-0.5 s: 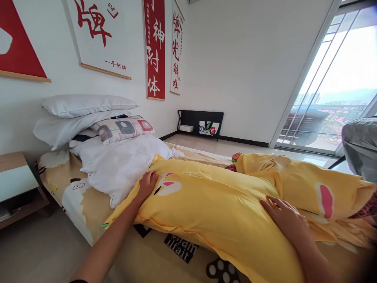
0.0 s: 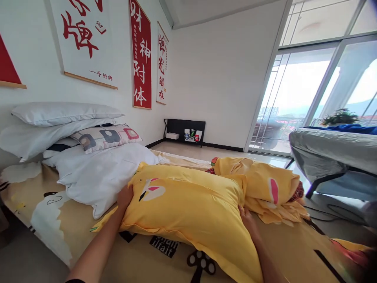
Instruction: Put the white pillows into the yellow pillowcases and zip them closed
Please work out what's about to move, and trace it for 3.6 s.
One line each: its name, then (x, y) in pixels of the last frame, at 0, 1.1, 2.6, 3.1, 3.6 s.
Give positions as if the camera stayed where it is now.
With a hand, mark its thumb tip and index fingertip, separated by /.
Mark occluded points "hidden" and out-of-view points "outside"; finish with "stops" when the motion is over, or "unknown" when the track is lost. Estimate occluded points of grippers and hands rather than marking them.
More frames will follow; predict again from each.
pillow in yellow rabbit-print case: (186, 208) (189, 218) (193, 222) (192, 214) (191, 204)
left hand: (132, 183)/(131, 189) (188, 185)/(190, 178) (110, 240)/(114, 224) unknown
right hand: (239, 205)/(236, 209) (204, 190)/(205, 184) unknown

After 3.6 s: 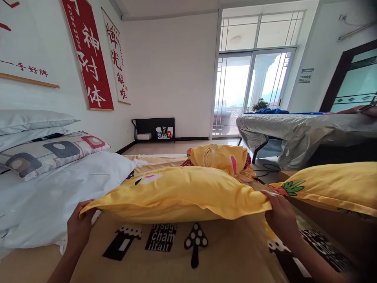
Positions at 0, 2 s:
pillow in yellow rabbit-print case: (180, 195) (188, 204)
left hand: (97, 203)/(94, 202) (180, 187)/(182, 173)
right hand: (272, 204)/(261, 188) (237, 143)/(237, 148)

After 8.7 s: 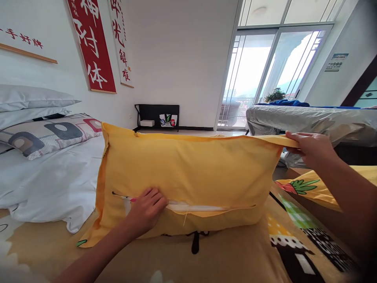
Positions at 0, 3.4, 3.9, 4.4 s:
left hand: (162, 201)/(164, 207) (151, 172)/(153, 170) (130, 177)/(131, 178) (185, 203)/(186, 199)

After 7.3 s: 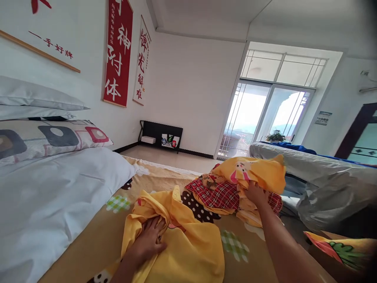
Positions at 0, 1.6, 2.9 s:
yellow rabbit and carrot pillowcase: (177, 240) (199, 238) (190, 266)
crumpled yellow bunny pillowcase: (254, 175) (258, 188) (258, 188)
left hand: (164, 247)/(165, 219) (124, 211)/(127, 213) (135, 226)/(133, 224)

